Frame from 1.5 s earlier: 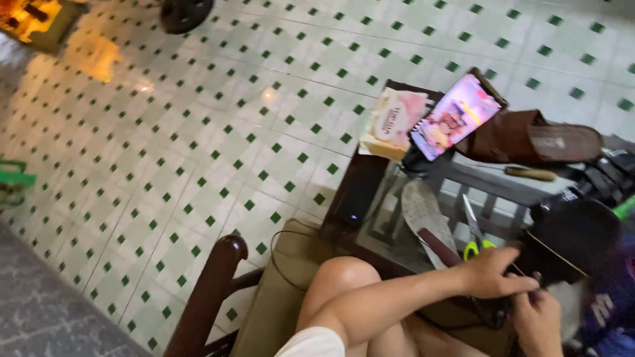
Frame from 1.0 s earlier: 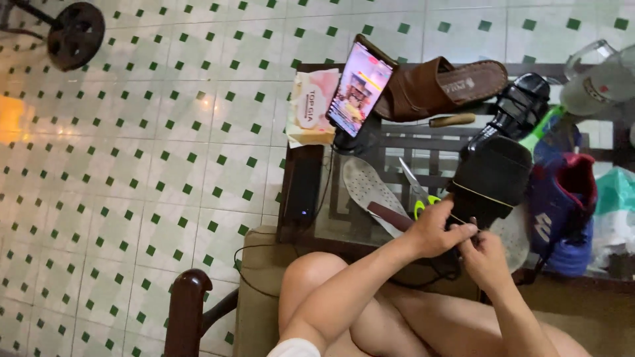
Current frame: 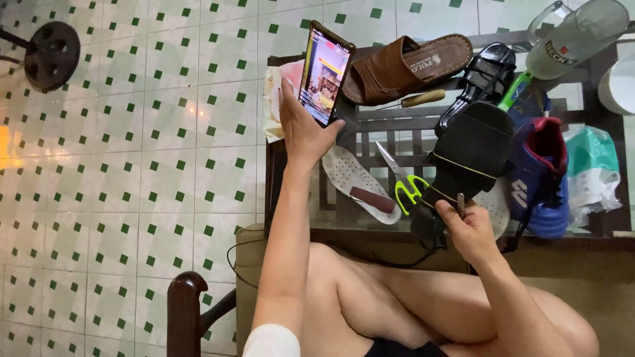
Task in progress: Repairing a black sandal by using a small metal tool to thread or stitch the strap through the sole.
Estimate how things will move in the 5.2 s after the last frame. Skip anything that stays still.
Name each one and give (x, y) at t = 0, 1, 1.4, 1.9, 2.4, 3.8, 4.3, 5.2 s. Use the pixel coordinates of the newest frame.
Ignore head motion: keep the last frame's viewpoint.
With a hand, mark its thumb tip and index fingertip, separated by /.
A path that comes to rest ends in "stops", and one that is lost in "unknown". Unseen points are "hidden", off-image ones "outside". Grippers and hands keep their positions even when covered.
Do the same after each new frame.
black sandal with rubber bands: (464, 167) (469, 175) (473, 165) (453, 169) (474, 156) (461, 173) (455, 180) (442, 164)
metal tweezers: (460, 203) (467, 213) (473, 203) (461, 202) (484, 183) (465, 205) (455, 211) (591, 255)
left hand: (339, 125)/(283, 80) (343, 126)/(285, 90) (425, 186)/(426, 172) (445, 194)/(450, 194) (448, 212)/(453, 187) (451, 229)/(458, 202) (452, 219)/(453, 205) (453, 211)/(457, 188)
right hand: (441, 206)/(453, 239) (443, 210)/(456, 247) (453, 203)/(468, 237) (440, 202)/(457, 233) (471, 195)/(466, 190) (455, 216)/(448, 209) (445, 219)/(449, 228) (623, 263)/(543, 238)

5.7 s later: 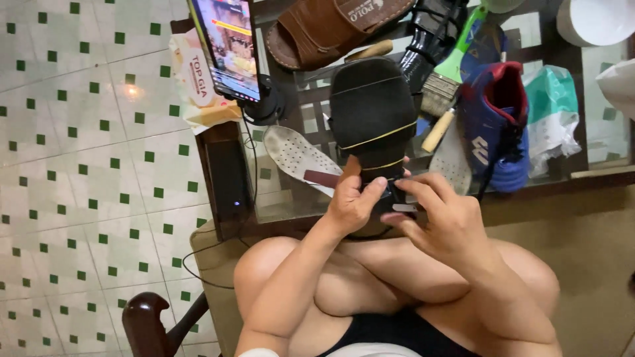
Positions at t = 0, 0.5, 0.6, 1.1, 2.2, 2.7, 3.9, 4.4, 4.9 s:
black sandal with rubber bands: (375, 131) (387, 134) (390, 137) (391, 136) (359, 136) (362, 138) (375, 133) (389, 126) (397, 123)
metal tweezers: (404, 205) (423, 184) (418, 186) (421, 192) (447, 215) (440, 201) (431, 163) (429, 160) (423, 160)
left hand: (394, 178)/(397, 157) (387, 190)/(393, 164) (386, 189)/(394, 162) (395, 192)/(395, 164) (384, 184)/(377, 161) (390, 188)/(381, 165) (374, 168)/(363, 153) (379, 192)/(381, 163) (377, 180)/(389, 178)
right hand: (395, 207)/(397, 185) (411, 180)/(408, 182) (406, 182)/(403, 183) (407, 172)/(405, 168) (439, 228)/(406, 202) (435, 201)/(406, 200) (433, 149)/(415, 165) (433, 145)/(414, 161) (432, 143)/(416, 157)

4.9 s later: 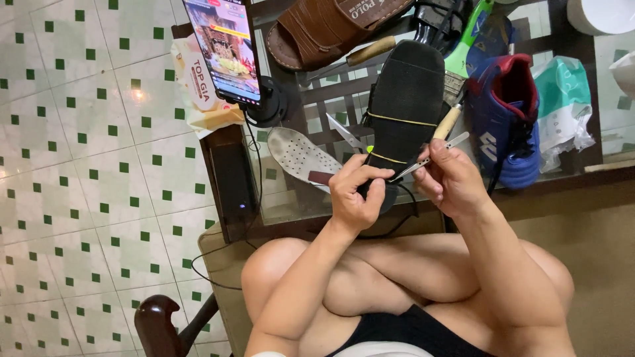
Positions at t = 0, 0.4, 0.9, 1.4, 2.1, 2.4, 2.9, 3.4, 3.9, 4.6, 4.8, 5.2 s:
black sandal with rubber bands: (402, 121) (397, 123) (384, 133) (372, 127) (390, 132) (396, 135) (400, 137) (398, 136) (395, 134) (388, 136) (387, 139) (398, 133)
metal tweezers: (430, 158) (429, 159) (437, 165) (457, 182) (412, 205) (412, 204) (413, 208) (415, 188) (402, 213) (418, 211) (422, 199) (412, 181)
left hand: (382, 178)/(395, 176) (381, 180)/(389, 183) (383, 189)/(378, 192) (377, 184)/(371, 190) (387, 190)/(382, 194) (389, 192)/(384, 194) (392, 194)/(387, 196) (391, 194)/(387, 195) (390, 192)/(385, 194) (388, 190)/(383, 193) (388, 192)/(384, 194) (390, 185)/(391, 187)
right hand: (439, 141)/(423, 155) (440, 140)/(422, 155) (443, 152)/(425, 167) (461, 174)/(433, 184) (416, 197)/(406, 195) (417, 203)/(411, 198) (418, 189)/(403, 194) (413, 175)/(407, 182) (410, 179)/(395, 186) (405, 198)/(392, 190) (400, 200)/(392, 191) (405, 185)/(405, 194)

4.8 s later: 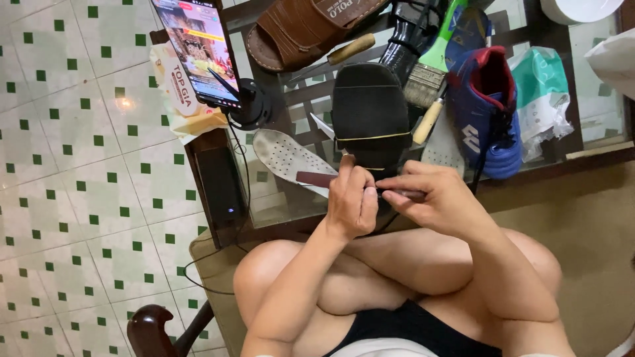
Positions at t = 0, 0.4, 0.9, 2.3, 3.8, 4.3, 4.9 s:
black sandal with rubber bands: (371, 137) (383, 130) (384, 129) (347, 129) (370, 137) (368, 136) (382, 138)
metal tweezers: (409, 195) (399, 177) (402, 172) (478, 183) (422, 164) (434, 193) (437, 187)
left hand: (375, 190)/(371, 192) (377, 182)/(378, 185) (389, 183)/(387, 182) (357, 179)/(361, 173) (359, 180)/(371, 180) (355, 181)/(365, 182) (360, 182)/(373, 184)
right hand: (387, 197)/(378, 189) (393, 182)/(393, 190) (397, 175)/(406, 193) (488, 166)/(438, 167) (429, 152)/(411, 170) (437, 197)/(412, 196) (442, 185)/(413, 190)

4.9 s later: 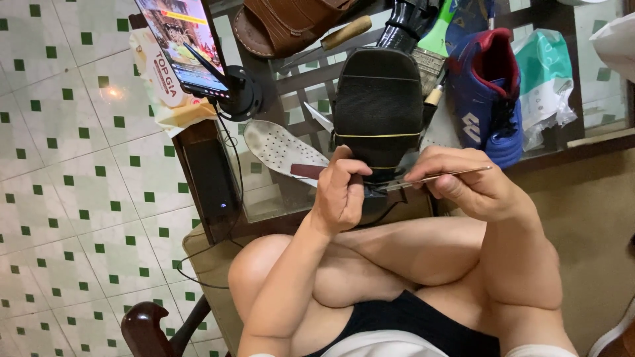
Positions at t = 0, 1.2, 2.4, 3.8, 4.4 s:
black sandal with rubber bands: (377, 127) (361, 123) (354, 124) (372, 129) (363, 126)
metal tweezers: (435, 178) (447, 186) (420, 166) (429, 177) (422, 184)
right hand: (441, 176)/(410, 181) (454, 191)/(431, 186) (431, 155)/(405, 165) (442, 166)/(409, 174) (436, 167)/(409, 185)

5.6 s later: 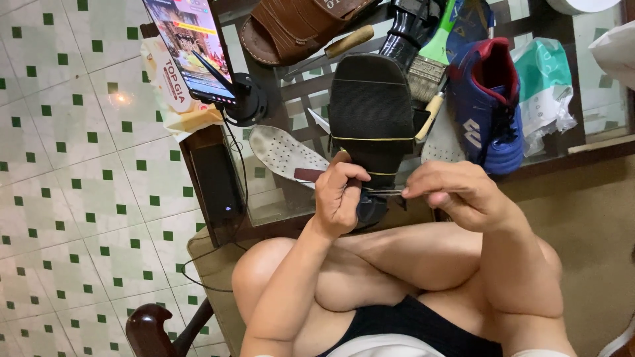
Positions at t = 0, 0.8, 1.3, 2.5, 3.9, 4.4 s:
black sandal with rubber bands: (371, 133) (370, 129) (374, 135) (345, 126) (321, 123) (324, 123)
metal tweezers: (419, 191) (404, 254) (433, 227) (385, 225) (417, 212) (408, 241)
left hand: (356, 175)/(368, 183) (354, 174)/(367, 180) (356, 187)/(367, 181) (344, 176)/(365, 174) (349, 167)/(353, 158) (349, 163)/(353, 155)
right hand: (432, 193)/(404, 194) (421, 272)/(400, 264) (434, 245)/(421, 231) (370, 199)/(368, 195) (384, 200)/(398, 179) (398, 226)/(384, 223)

